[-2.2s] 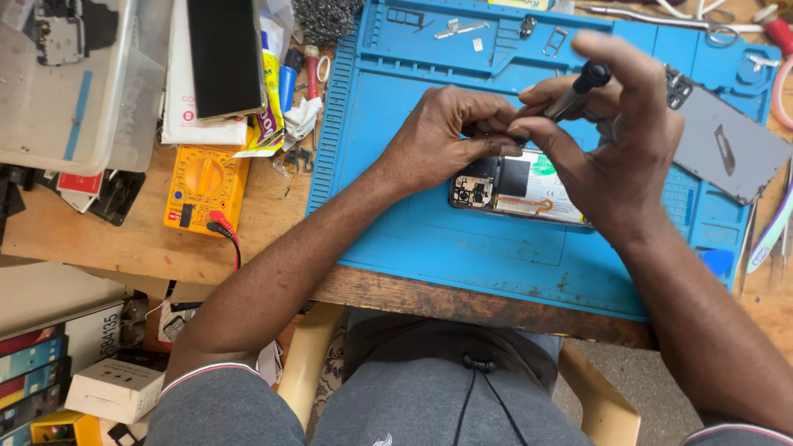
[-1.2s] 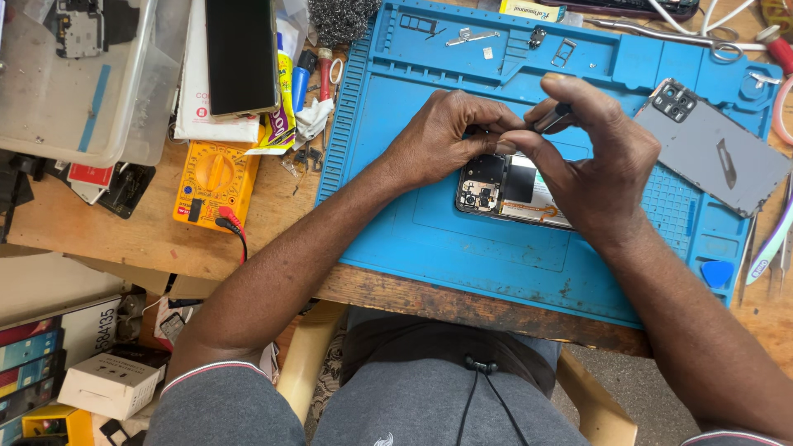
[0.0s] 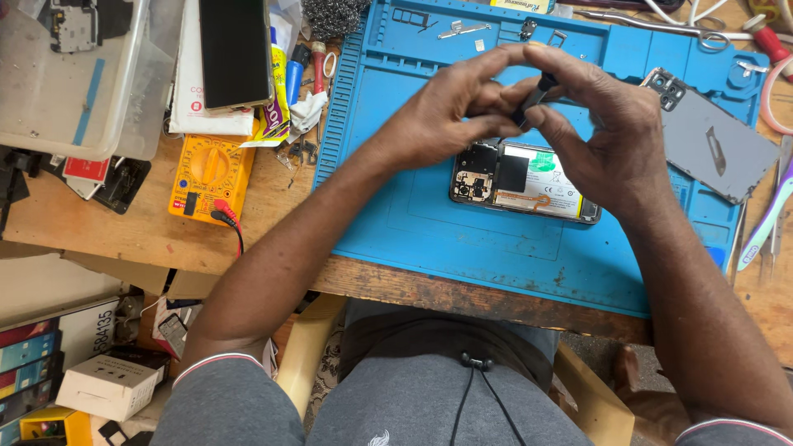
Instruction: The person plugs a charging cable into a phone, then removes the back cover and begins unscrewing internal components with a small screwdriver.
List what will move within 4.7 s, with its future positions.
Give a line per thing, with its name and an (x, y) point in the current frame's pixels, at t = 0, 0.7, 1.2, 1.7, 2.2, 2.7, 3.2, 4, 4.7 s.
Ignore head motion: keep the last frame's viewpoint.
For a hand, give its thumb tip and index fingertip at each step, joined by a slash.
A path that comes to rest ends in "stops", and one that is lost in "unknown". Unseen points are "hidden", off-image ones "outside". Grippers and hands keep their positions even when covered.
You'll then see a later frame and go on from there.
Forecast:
black precision screwdriver: (530, 102) (526, 107) (526, 108) (518, 108) (543, 96) (691, 26) (690, 47) (543, 104) (525, 114)
left hand: (520, 128)/(542, 46) (511, 135)/(531, 71) (509, 132)/(537, 87) (520, 155)/(520, 100) (483, 142)/(487, 132) (491, 130)/(481, 132) (474, 103)/(484, 109) (445, 220)/(467, 139) (490, 137)/(519, 87)
right hand: (520, 122)/(531, 58) (513, 127)/(525, 71) (516, 121)/(522, 73) (510, 124)/(524, 77) (532, 107)/(563, 49) (722, 52)/(738, 31) (677, 87)/(761, 17) (522, 118)/(569, 58) (498, 130)/(533, 75)

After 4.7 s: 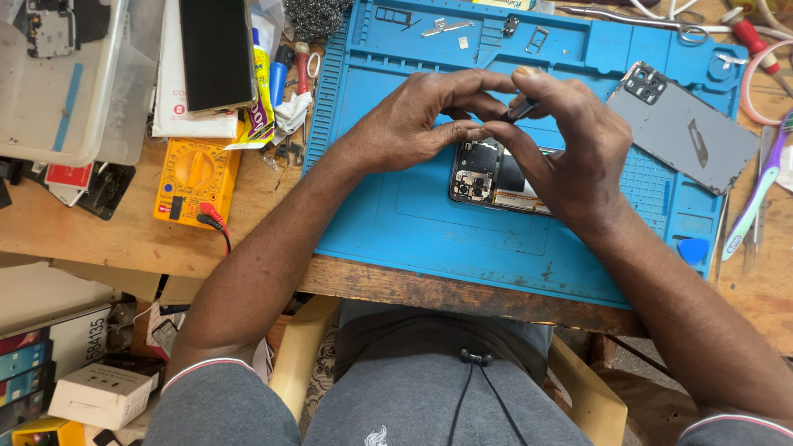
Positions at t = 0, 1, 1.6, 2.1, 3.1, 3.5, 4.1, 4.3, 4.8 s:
black precision screwdriver: (514, 111) (512, 103) (505, 102) (507, 103) (507, 100) (537, 74) outside stops
left hand: (480, 135)/(508, 84) (505, 131)/(524, 58) (499, 122)/(521, 69) (504, 129)/(524, 82) (466, 114)/(463, 110) (486, 132)/(476, 123) (504, 61)/(501, 62) (505, 60)/(507, 62) (512, 35)/(525, 50)
right hand: (487, 129)/(521, 73) (511, 105)/(511, 61) (500, 115)/(504, 70) (499, 111)/(507, 73) (502, 112)/(501, 50) (537, 89)/(574, 12) (705, 13)/(691, 7) (705, 24)/(696, 12) (705, 22)/(700, 6)

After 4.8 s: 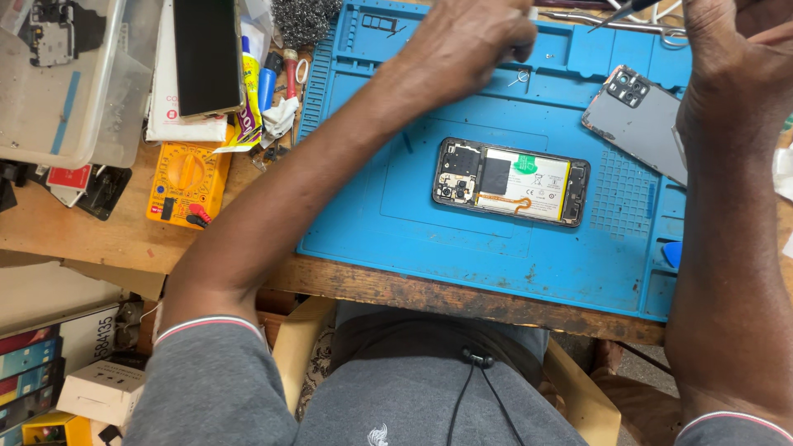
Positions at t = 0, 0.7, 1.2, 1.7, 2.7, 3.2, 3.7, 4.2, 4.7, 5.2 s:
black precision screwdriver: (638, 5) (634, 9) (633, 10) (632, 7) (497, 105) (496, 102) (480, 112) (482, 111) (489, 103) (494, 103)
left hand: (506, 40)/(519, 55) (460, 65)/(479, 82) (465, 113)/(463, 111) (492, 68)/(482, 56) (444, 224)/(452, 142) (447, 222)/(459, 142) (423, 164)/(426, 143) (466, 121)/(494, 57) (497, 133)/(506, 61) (487, 130)/(509, 67)
right hand: (693, 26)/(688, 11) (690, 23)/(692, 8) (687, 25)/(698, 4) (684, 23)/outside (490, 114)/(505, 56) (487, 114)/(501, 58) (472, 134)/(471, 76) (476, 134)/(478, 75) (476, 128)/(491, 67) (494, 116)/(498, 75)

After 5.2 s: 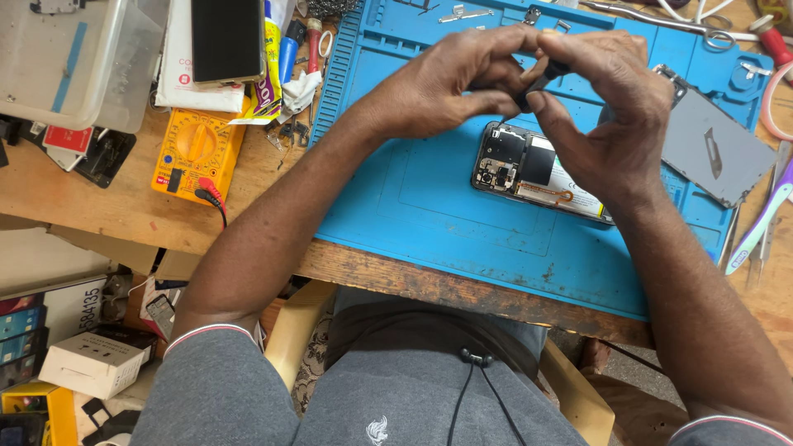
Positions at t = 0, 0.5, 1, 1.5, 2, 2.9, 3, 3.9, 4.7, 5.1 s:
black precision screwdriver: (533, 85) (534, 89) (537, 84) (611, 34) (643, 9) (531, 105) (525, 109) (505, 129) (504, 119) (510, 115)
opened phone with exposed battery: (545, 172) (545, 172) (545, 172) (545, 172) (545, 172) (544, 165) (545, 155) stops
left hand: (520, 115)/(552, 48) (520, 119)/(544, 66) (491, 118)/(498, 105) (508, 87)/(500, 81) (520, 54)/(522, 51) (472, 182)/(508, 99) (475, 179)/(506, 96) (480, 154)/(520, 76) (505, 158)/(541, 60) (499, 151)/(540, 70)
right hand: (530, 100)/(545, 55) (528, 98)/(543, 53) (527, 95)/(555, 28) (603, 64)/outside (645, 40)/outside (513, 116)/(539, 64) (509, 121)/(531, 69) (490, 156)/(498, 95) (497, 136)/(499, 85) (502, 131)/(500, 74)

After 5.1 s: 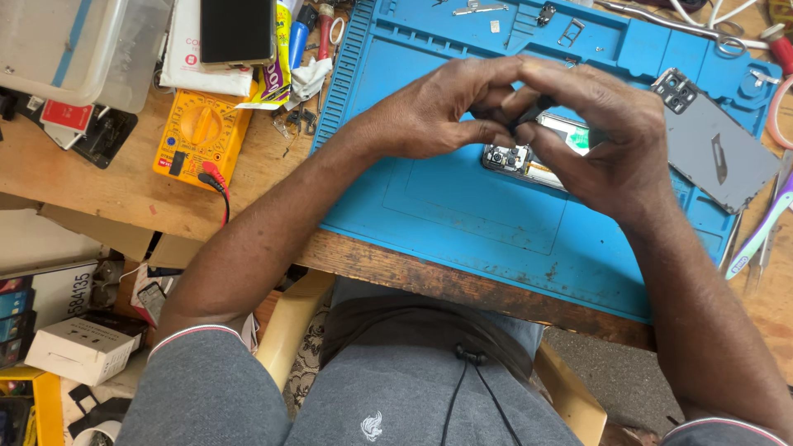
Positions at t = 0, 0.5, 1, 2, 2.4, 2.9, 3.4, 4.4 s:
black precision screwdriver: (527, 114) (520, 118) (526, 115) (628, 63) (726, 43) (715, 55) (613, 104) (570, 125)
left hand: (513, 150)/(559, 68) (517, 158)/(554, 72) (515, 151)/(548, 78) (488, 151)/(485, 145) (485, 138)/(487, 139) (533, 44)/(527, 45) (507, 121)/(529, 72) (489, 178)/(534, 91)
right hand: (518, 129)/(522, 70) (517, 128)/(524, 84) (509, 129)/(516, 80) (597, 103)/(686, 8) (710, 99)/outside (692, 93)/(771, 28) (582, 113)/(673, 41) (536, 139)/(573, 90)

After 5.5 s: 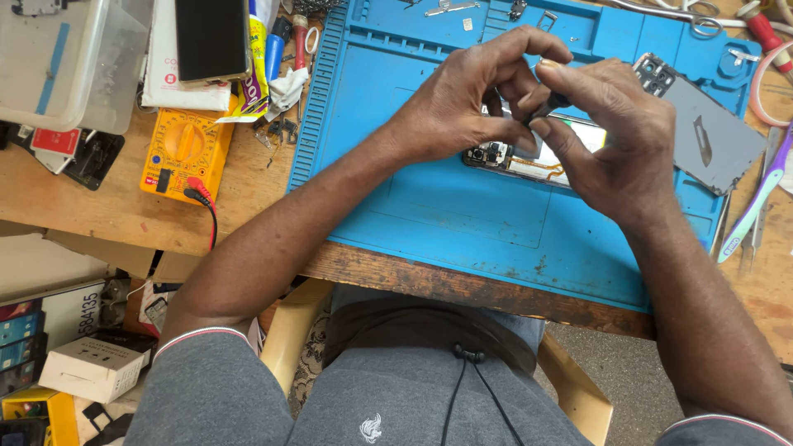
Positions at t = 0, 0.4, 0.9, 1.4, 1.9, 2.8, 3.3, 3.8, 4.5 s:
black precision screwdriver: (543, 109) (540, 110) (546, 107) (548, 111) (549, 111) (561, 100) (551, 106) (546, 111) (639, 61)
left hand: (532, 142)/(559, 62) (538, 152)/(563, 68) (536, 139)/(548, 84) (542, 164)/(542, 107) (501, 127)/(504, 119) (504, 134)/(500, 123) (504, 137)/(500, 127) (507, 140)/(503, 130) (510, 95)/(502, 91)
right hand: (526, 127)/(547, 72) (535, 119)/(551, 69) (531, 130)/(557, 74) (533, 128)/(557, 71) (528, 135)/(561, 57) (543, 112)/(598, 36) (533, 121)/(569, 53) (531, 126)/(561, 54) (606, 80)/(696, 6)

